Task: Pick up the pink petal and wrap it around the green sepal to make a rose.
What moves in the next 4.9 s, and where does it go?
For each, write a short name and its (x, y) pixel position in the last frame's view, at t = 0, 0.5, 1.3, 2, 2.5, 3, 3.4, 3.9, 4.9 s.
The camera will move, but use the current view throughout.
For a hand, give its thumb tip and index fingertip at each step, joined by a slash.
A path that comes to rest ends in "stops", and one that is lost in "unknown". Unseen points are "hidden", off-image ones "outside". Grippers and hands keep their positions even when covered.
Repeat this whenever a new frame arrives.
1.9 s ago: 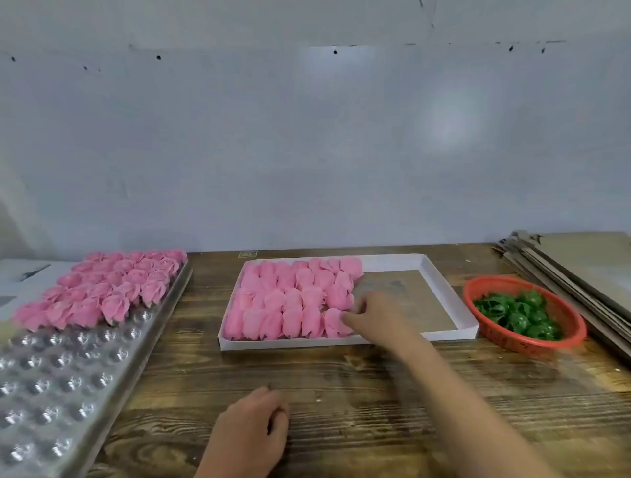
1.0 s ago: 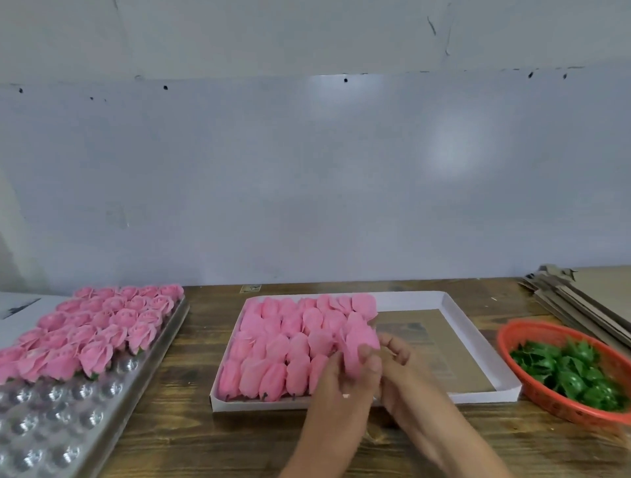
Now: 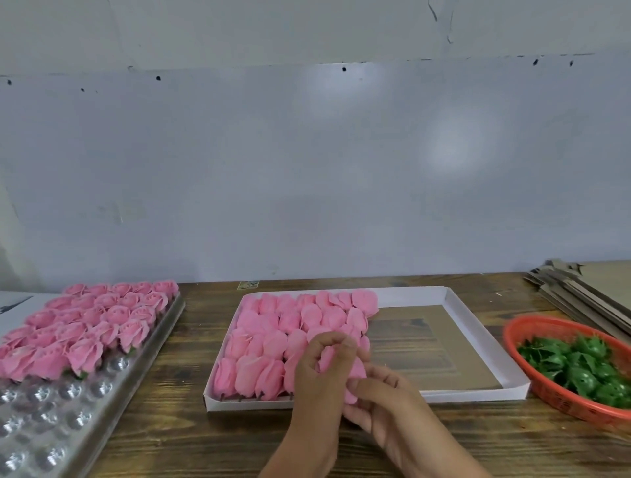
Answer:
pink rose head: (343, 372) (332, 378) (343, 384) (329, 371) (340, 387) (333, 390) (330, 387) stops
left hand: (354, 340)/(359, 343) (307, 339)/(328, 362) (333, 336)/(338, 369) (365, 348)/(361, 348) (337, 337)/(348, 370) (318, 340)/(323, 378) (311, 340)/(315, 374) stops
right hand: (334, 394)/(324, 376) (336, 400)/(336, 352) (341, 393)/(337, 367) (340, 396)/(324, 370) (334, 391)/(316, 381) (331, 379)/(332, 382) (530, 326)/(514, 316) (529, 347)/(533, 356) (581, 346)/(571, 340)

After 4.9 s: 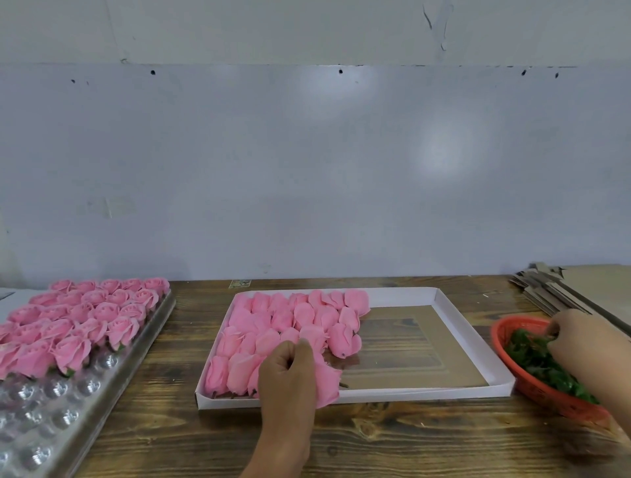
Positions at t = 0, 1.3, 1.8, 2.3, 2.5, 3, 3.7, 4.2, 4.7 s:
pink rose head: (322, 382) (317, 380) (317, 382) (318, 384) (321, 385) (327, 394) (342, 353) (335, 365) (335, 367)
green plastic sepal: (549, 338) (345, 379) (336, 380) (333, 382) (333, 383) (339, 392) hidden hidden hidden
left hand: (301, 337)/(308, 368) (293, 341)/(300, 369) (299, 347)/(308, 371) (302, 349)/(310, 373) (304, 349)/(316, 374) (315, 354)/(325, 389) (379, 369)/(360, 334) (369, 361)/(367, 365) (364, 361)/(364, 361)
right hand: (562, 346)/(553, 339) (350, 388)/(333, 357) (330, 407)/(333, 371) (335, 407)/(332, 371) (333, 405)/(332, 374) (334, 409)/(333, 381) (350, 379)/(336, 362) (345, 397)/(321, 381) (340, 403)/(326, 371)

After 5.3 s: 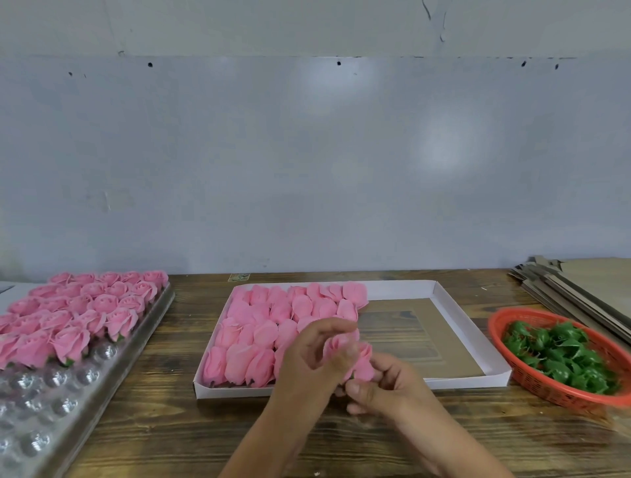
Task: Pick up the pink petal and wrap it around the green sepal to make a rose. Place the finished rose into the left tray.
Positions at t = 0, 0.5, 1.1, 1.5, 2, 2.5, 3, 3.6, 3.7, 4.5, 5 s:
pink rose head: (349, 358) (343, 364) (333, 373) (352, 353) (335, 375) (354, 354) (356, 343) (201, 312) (142, 319) (107, 328) (104, 337)
left hand: (360, 341)/(359, 325) (382, 378)/(373, 344) (367, 354)/(376, 348) (393, 380)/(373, 331) (366, 354)/(378, 359) (393, 374)/(371, 330) (374, 358)/(367, 336) (226, 329)/(221, 309) (170, 330)/(157, 318) (118, 342)/(89, 355) (111, 354)/(80, 360)
right hand: (342, 389)/(331, 367) (338, 393)/(327, 369) (332, 396)/(322, 368) (344, 384)/(334, 351) (328, 395)/(317, 366) (344, 389)/(334, 357) (347, 367)/(346, 338) (353, 376)/(354, 345) (354, 375)/(353, 345) (358, 379)/(351, 349) (358, 380)/(350, 349)

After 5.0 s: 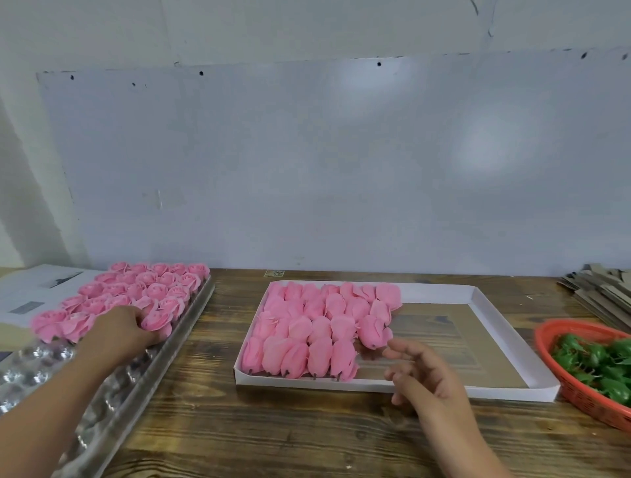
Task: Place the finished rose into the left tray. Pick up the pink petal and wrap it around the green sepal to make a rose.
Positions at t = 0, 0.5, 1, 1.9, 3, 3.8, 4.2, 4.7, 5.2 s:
pink rose head: (373, 331) (373, 331) (373, 331) (373, 331) (366, 324) (383, 331) (352, 347) (342, 356) (343, 377)
left hand: (162, 337)/(137, 340) (153, 342)/(149, 345) (155, 335)/(149, 337) (346, 382)/(350, 365) (345, 383)/(353, 369) (418, 347)/(366, 301) (390, 349)/(378, 327) (378, 337)/(363, 316) (366, 332)/(361, 328)
right hand: (391, 380)/(385, 349) (393, 382)/(384, 351) (390, 381)/(383, 350) (410, 347)/(414, 337) (368, 331)/(372, 335) (370, 353)/(399, 345) (350, 376)/(368, 351) (351, 381)/(340, 368) (352, 378)/(337, 377)

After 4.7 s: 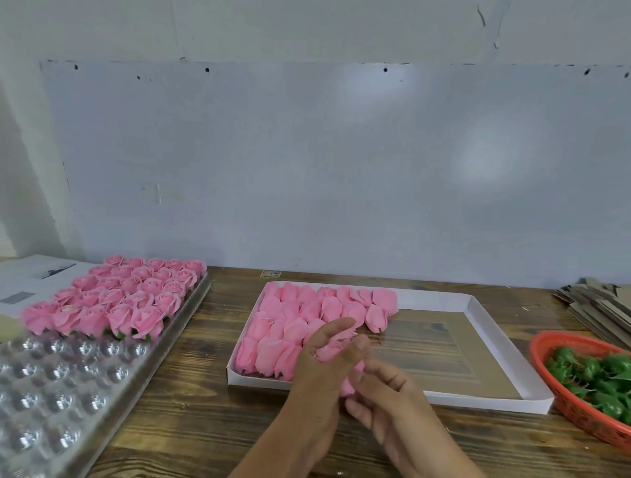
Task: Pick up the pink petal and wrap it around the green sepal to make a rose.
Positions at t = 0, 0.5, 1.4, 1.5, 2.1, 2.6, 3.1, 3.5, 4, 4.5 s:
pink rose head: (341, 360) (341, 380) (341, 383) (339, 384) (355, 373) (344, 369) (348, 374) (350, 373) (346, 372) (341, 369)
left hand: (376, 342)/(360, 320) (363, 336)/(359, 332) (345, 330)/(351, 333) (339, 328)/(347, 332) (347, 338)/(360, 361) (325, 334)/(343, 360) (331, 335)/(346, 372) (331, 334)/(342, 371) (328, 334)/(343, 370) (320, 336)/(333, 372)
right hand: (347, 386)/(336, 372) (348, 383)/(333, 380) (344, 373)/(333, 395) (342, 370)/(330, 390) (353, 368)/(345, 373) (355, 373)/(355, 366) (361, 378)/(354, 380) (367, 379)/(361, 385) (362, 376)/(357, 382) (433, 331)/(425, 326)

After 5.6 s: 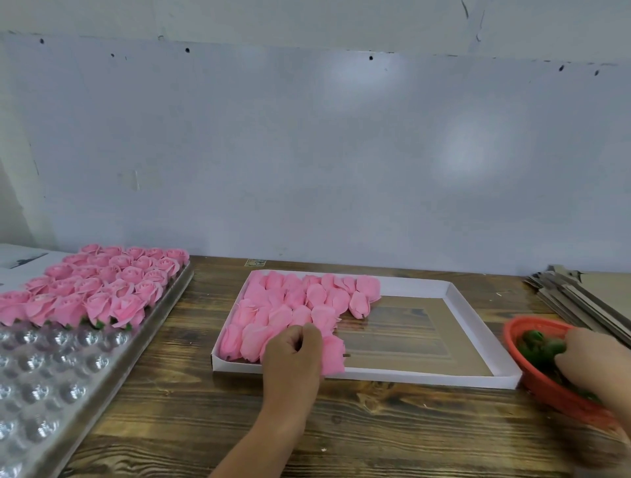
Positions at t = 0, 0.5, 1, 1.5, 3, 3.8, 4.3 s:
green plastic sepal: hidden (560, 348) (568, 318) (431, 320) (334, 347) stops
right hand: (566, 358)/(568, 361) (557, 354)/(559, 353) (567, 334)/(557, 343) (420, 317)/(421, 347) (332, 360)/(332, 334) stops

